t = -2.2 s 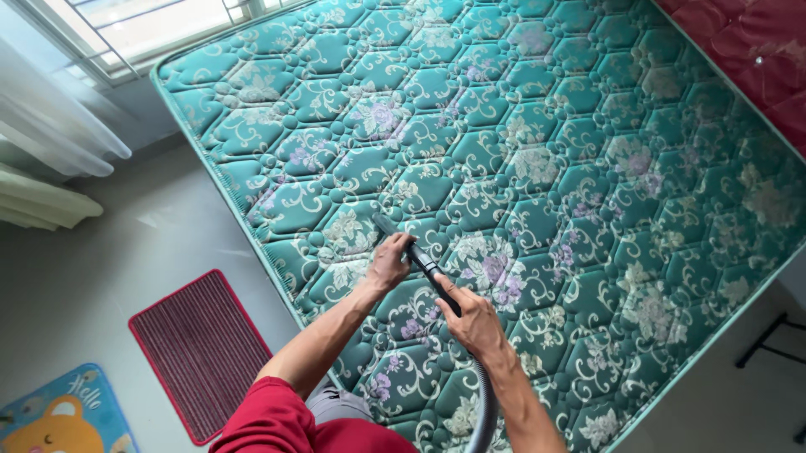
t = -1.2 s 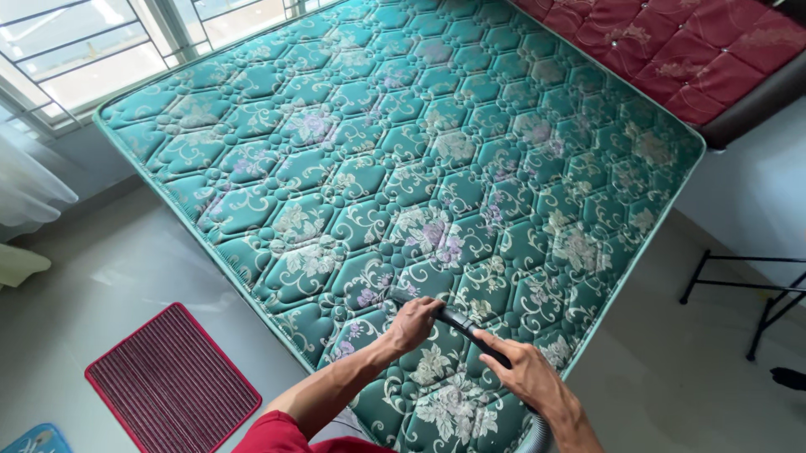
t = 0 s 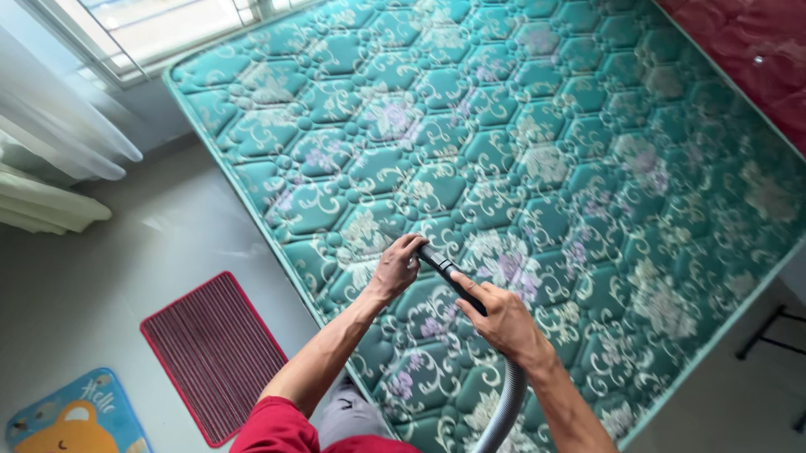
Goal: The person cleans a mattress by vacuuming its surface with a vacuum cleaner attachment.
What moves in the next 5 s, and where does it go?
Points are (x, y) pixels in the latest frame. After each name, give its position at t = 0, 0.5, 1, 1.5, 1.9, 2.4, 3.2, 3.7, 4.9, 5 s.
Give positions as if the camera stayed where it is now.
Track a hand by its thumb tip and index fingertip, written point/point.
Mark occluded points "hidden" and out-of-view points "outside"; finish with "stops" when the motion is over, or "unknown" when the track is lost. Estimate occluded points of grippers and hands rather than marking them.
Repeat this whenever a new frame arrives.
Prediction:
black vacuum wand with crevice nozzle and gray hose: (446, 268) (413, 241) (428, 266) (489, 358) (562, 438) (556, 419) (398, 231) (409, 249) outside outside
left hand: (416, 260)/(427, 242) (391, 229)/(401, 211) (405, 251)/(416, 234) (455, 341)/(469, 320) (517, 407)/(531, 390) (516, 408)/(525, 385) (377, 226)/(380, 205) (388, 247)/(394, 223) (515, 426)/(535, 413) (515, 419)/(534, 407)
right hand: (461, 305)/(456, 270) (418, 269)/(417, 240) (438, 300)/(433, 271) (507, 413)/(506, 378) outside outside/(576, 430) (401, 259)/(401, 229) (415, 279)/(412, 249) outside outside

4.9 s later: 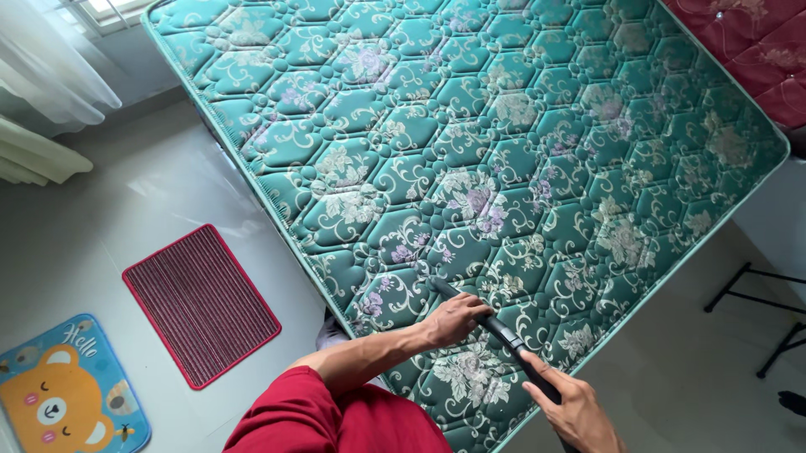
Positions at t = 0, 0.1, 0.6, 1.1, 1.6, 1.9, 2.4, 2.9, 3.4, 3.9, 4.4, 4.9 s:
black vacuum wand with crevice nozzle and gray hose: (513, 342) (515, 338) (400, 204) (354, 166) (392, 202) (433, 244) (516, 329) (494, 298) (364, 176) (349, 164) (382, 204) (457, 290)
left hand: (472, 324)/(490, 311) (471, 316)/(488, 304) (374, 194)/(388, 182) (336, 158)/(344, 145) (371, 195)/(382, 180) (407, 236)/(419, 220) (474, 310)/(485, 298) (453, 290)/(469, 270) (342, 169)/(350, 154) (332, 157)/(338, 143) (359, 194)/(368, 180) (423, 274)/(436, 261)
right hand: (525, 384)/(523, 341) (520, 375)/(523, 336) (407, 237)/(409, 205) (356, 189)/(356, 161) (399, 227)/(397, 199) (443, 276)/(441, 245) (530, 367)/(527, 331) (505, 332)/(503, 296) (369, 198)/(367, 169) (351, 185)/(347, 157) (387, 224)/(384, 199) (470, 323)/(467, 295)

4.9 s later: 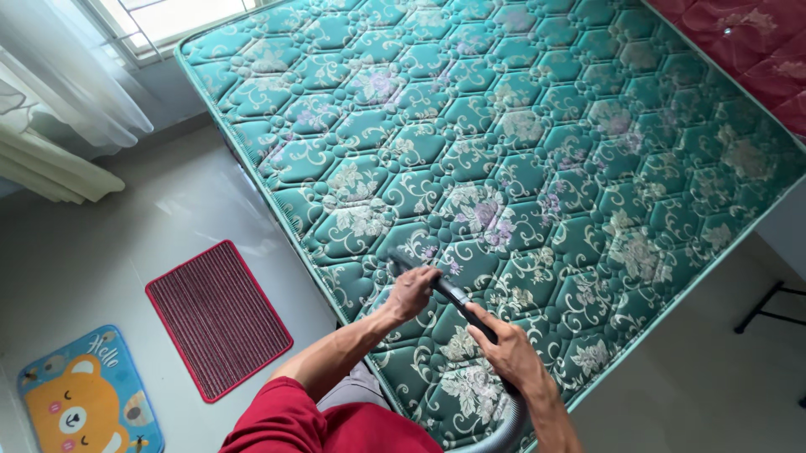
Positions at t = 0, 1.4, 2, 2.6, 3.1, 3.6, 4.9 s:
black vacuum wand with crevice nozzle and gray hose: (460, 299) (383, 222) (359, 193) (410, 258) (487, 346) (545, 390) (349, 197)
left hand: (427, 284)/(439, 271) (362, 219)/(372, 201) (340, 188)/(346, 170) (378, 249)/(394, 237) (441, 323)/(458, 312) (493, 372)/(507, 363) (327, 186)/(335, 174)
right hand: (471, 332)/(469, 304) (386, 247)/(387, 220) (356, 208)/(357, 184) (414, 283)/(413, 253) (500, 383)/(499, 349) (561, 428)/(561, 395) (348, 215)/(346, 188)

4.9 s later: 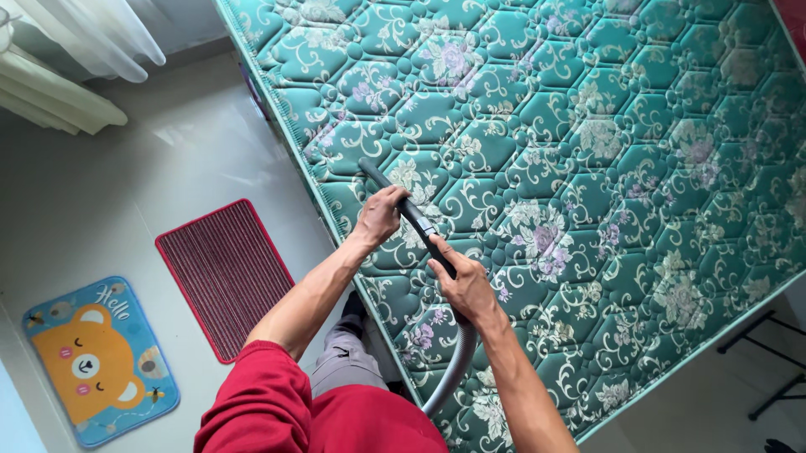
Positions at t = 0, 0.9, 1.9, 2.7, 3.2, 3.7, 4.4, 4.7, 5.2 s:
black vacuum wand with crevice nozzle and gray hose: (427, 233) (518, 372) (560, 404) (403, 214) (422, 251) (493, 346) outside outside (490, 330)
left hand: (395, 206)/(407, 194) (475, 340)/(484, 332) (503, 371)/(517, 360) (375, 192)/(383, 172) (398, 234)/(407, 215) (451, 318)/(462, 305) (519, 420)/(535, 412) (533, 436)/(548, 423) (451, 297)/(458, 284)
right hand: (431, 264)/(433, 232) (540, 425)/(536, 387) outside/(575, 415) (405, 240)/(405, 211) (431, 287)/(431, 257) (506, 391)/(505, 355) outside outside (497, 381)/(508, 335)

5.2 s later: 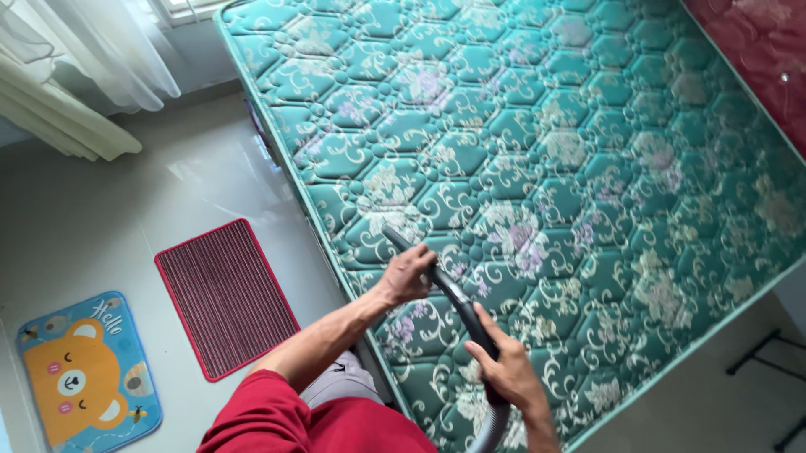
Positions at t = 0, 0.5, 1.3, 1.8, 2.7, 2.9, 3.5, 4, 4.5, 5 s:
black vacuum wand with crevice nozzle and gray hose: (462, 303) (379, 202) (412, 253) (477, 339) (573, 427) (536, 371) (424, 217) (430, 217) (477, 289) (541, 399)
left hand: (428, 278)/(433, 264) (366, 187)/(369, 173) (388, 238)/(396, 225) (439, 315)/(445, 304) (514, 400)/(523, 385) (489, 342)/(498, 328) (403, 198)/(408, 187) (407, 199)/(415, 187) (451, 269)/(460, 259) (500, 366)/(509, 355)
right hand: (467, 346)/(477, 303) (378, 229)/(386, 198) (418, 286)/(424, 257) (495, 387)/(496, 350) outside/(591, 434) (549, 418)/(552, 377) (424, 244)/(432, 213) (432, 243)/(436, 213) (487, 326)/(492, 292) outside/(550, 434)

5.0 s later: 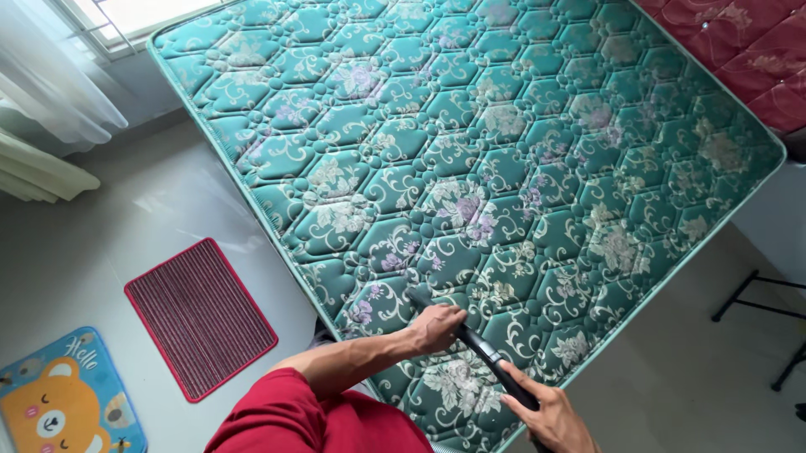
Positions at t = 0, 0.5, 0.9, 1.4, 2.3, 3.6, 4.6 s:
black vacuum wand with crevice nozzle and gray hose: (490, 356) (504, 357) (406, 230) (331, 165) (423, 255) (428, 242) (373, 175)
left hand: (451, 333)/(458, 321) (466, 347)/(472, 334) (386, 224)/(391, 210) (331, 162)/(329, 145) (398, 244)/(410, 233) (399, 230)/(410, 221) (358, 173)/(368, 162)
right hand: (513, 411)/(500, 387) (522, 403)/(523, 359) (402, 253)/(406, 216) (330, 185)/(331, 157) (429, 283)/(430, 252) (432, 274)/(436, 238) (370, 187)/(374, 164)

